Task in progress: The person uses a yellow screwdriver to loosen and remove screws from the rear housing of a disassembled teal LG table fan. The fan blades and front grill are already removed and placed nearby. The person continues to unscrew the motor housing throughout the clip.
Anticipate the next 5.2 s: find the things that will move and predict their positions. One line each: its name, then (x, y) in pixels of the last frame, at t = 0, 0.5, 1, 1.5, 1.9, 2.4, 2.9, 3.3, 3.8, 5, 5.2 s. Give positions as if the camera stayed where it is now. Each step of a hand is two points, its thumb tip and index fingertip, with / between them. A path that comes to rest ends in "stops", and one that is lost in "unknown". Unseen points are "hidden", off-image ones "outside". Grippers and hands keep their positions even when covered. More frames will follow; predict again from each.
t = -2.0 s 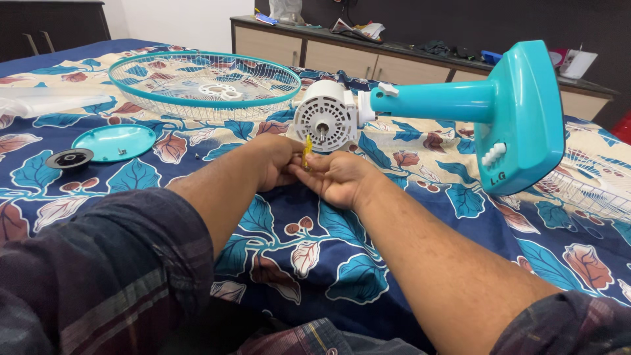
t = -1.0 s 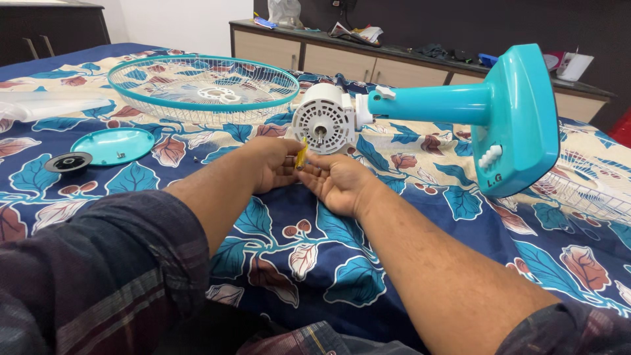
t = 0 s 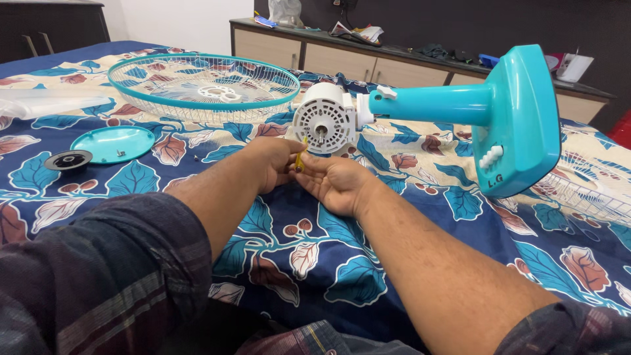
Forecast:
yellow screwdriver: (301, 157) (306, 155) (306, 157) (305, 151) (301, 155) (302, 152) (300, 150) (301, 143) (303, 142) (301, 147) (302, 148)
left hand: (304, 144)/(306, 151) (312, 142)/(311, 154) (306, 143)/(308, 150) (311, 141)/(309, 151) (304, 140)/(305, 147) (306, 141)/(305, 149) (305, 143)/(301, 152) (308, 155)/(305, 164) (304, 146)/(312, 144) (289, 104)/(292, 104) (290, 87)/(286, 101)
right hand: (306, 154)/(296, 159) (303, 156)/(297, 158) (311, 149)/(301, 152) (303, 153)/(299, 155) (309, 148)/(300, 153) (305, 153)/(298, 156) (323, 121)/(315, 144) (316, 132)/(318, 143) (319, 129)/(321, 146) (300, 144)/(296, 150) (302, 146)/(297, 152)

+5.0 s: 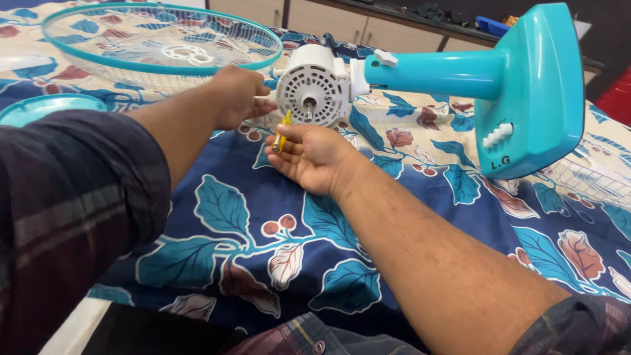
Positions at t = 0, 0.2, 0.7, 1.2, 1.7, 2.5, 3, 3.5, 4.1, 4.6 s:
yellow screwdriver: (283, 131) (284, 133) (285, 140) (288, 153) (300, 169) (302, 155) (302, 151) (305, 173) (302, 174) (300, 170)
teal table fan body with white motor: (442, 74) (442, 74) (447, 72) (449, 60) (468, 67) (460, 72) (462, 75) (465, 78) (462, 78) (455, 73)
left hand: (268, 78)/(272, 78) (269, 58)/(266, 75) (278, 62)/(288, 70) (272, 84)/(276, 67) (281, 142)/(279, 79) (273, 137)/(267, 102) (282, 140)/(274, 130) (284, 153)/(271, 130) (277, 146)/(263, 124) (296, 145)/(293, 151)
right hand: (282, 128)/(277, 135) (283, 130)/(278, 137) (283, 141)/(277, 146) (287, 159)/(283, 165) (286, 191)/(297, 179) (310, 152)/(299, 164) (298, 155)/(293, 171) (313, 170)/(306, 172) (289, 178)/(296, 174) (285, 175)/(292, 171)

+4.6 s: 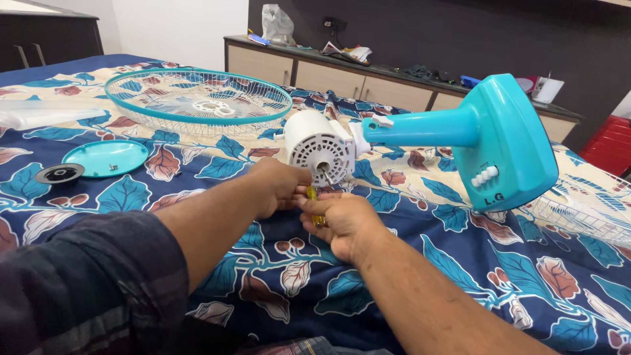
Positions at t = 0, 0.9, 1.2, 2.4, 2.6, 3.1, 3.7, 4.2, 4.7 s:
yellow screwdriver: (313, 197) (314, 190) (312, 184) (313, 188) (312, 187) (313, 194) (313, 191) (333, 184) (385, 169)
left hand: (309, 177)/(307, 182) (311, 171)/(315, 178) (309, 167)/(312, 180) (307, 172)/(312, 181) (308, 172)/(310, 184) (308, 174)/(313, 186) (309, 175)/(313, 181) (300, 166)/(305, 169) (311, 162)/(313, 166)
right hand: (302, 200)/(307, 197) (326, 184)/(312, 198) (318, 187)/(311, 192) (325, 187)/(307, 191) (319, 189)/(310, 193) (323, 195)/(311, 197) (318, 195)/(312, 197) (348, 198)/(337, 189) (384, 185)/(385, 189)

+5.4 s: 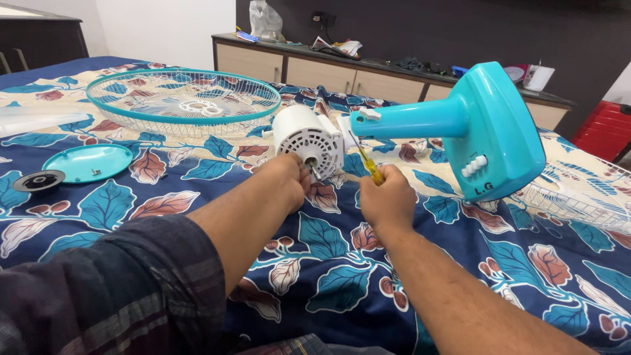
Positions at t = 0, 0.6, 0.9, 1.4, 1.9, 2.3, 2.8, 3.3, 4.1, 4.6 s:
yellow screwdriver: (369, 164) (362, 161) (365, 161) (368, 162) (368, 161) (368, 161) (368, 161) (367, 160) (150, 160) (128, 171)
left hand: (297, 156)/(301, 159) (287, 163)/(296, 161) (291, 155)/(299, 163) (289, 155)/(297, 162) (292, 156)/(295, 161) (284, 162)/(296, 159) (283, 155)/(294, 161) (290, 154)/(299, 162) (104, 164)/(98, 168) (90, 183)/(82, 185)
right hand: (365, 178)/(372, 178) (358, 168)/(373, 167) (361, 169)/(372, 174) (363, 169)/(372, 176) (365, 169)/(372, 178) (363, 169)/(371, 177) (363, 169)/(371, 177) (364, 169)/(372, 177) (164, 172)/(175, 165) (144, 181)/(149, 169)

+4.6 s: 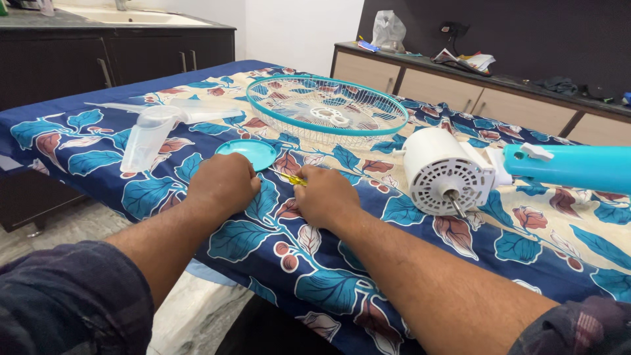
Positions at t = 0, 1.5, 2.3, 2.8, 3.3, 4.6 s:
yellow screwdriver: (293, 179) (490, 238) (507, 227) (499, 260) (499, 260) hidden
left hand: (257, 182)/(250, 182) (452, 193)/(409, 157) stops
right hand: (297, 188)/(299, 177) (471, 233)/(461, 247) (498, 236)/(498, 229) (478, 205)/(487, 196) (471, 197)/(478, 196) (466, 208)/(470, 194)

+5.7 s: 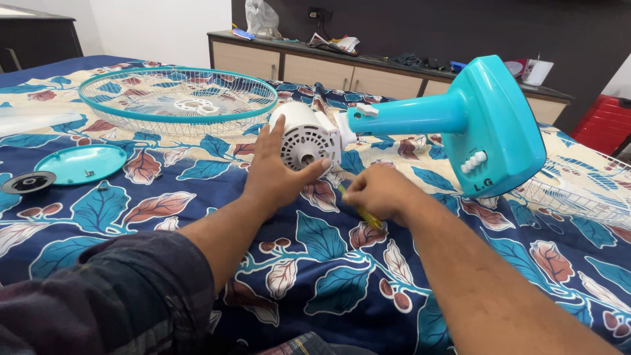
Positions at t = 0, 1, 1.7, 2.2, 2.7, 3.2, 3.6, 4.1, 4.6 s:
yellow screwdriver: (359, 208) (339, 188) (338, 191) (340, 190) (338, 189) (338, 190) (339, 188) (338, 190) (336, 185)
left hand: (326, 169)/(278, 117) (325, 178)/(286, 126) (336, 212)/(303, 119) (343, 221)/(313, 125) (345, 220)/(314, 127) (345, 219)/(313, 126) (344, 217)/(312, 126) (342, 211)/(307, 120) (337, 208)/(299, 119)
right hand: (343, 202)/(351, 202) (334, 166)/(327, 178) (327, 167)/(321, 172) (327, 163)/(318, 167) (325, 163)/(318, 165) (324, 165)/(317, 167) (326, 166)/(320, 167) (325, 164)/(316, 168) (330, 171)/(322, 175)

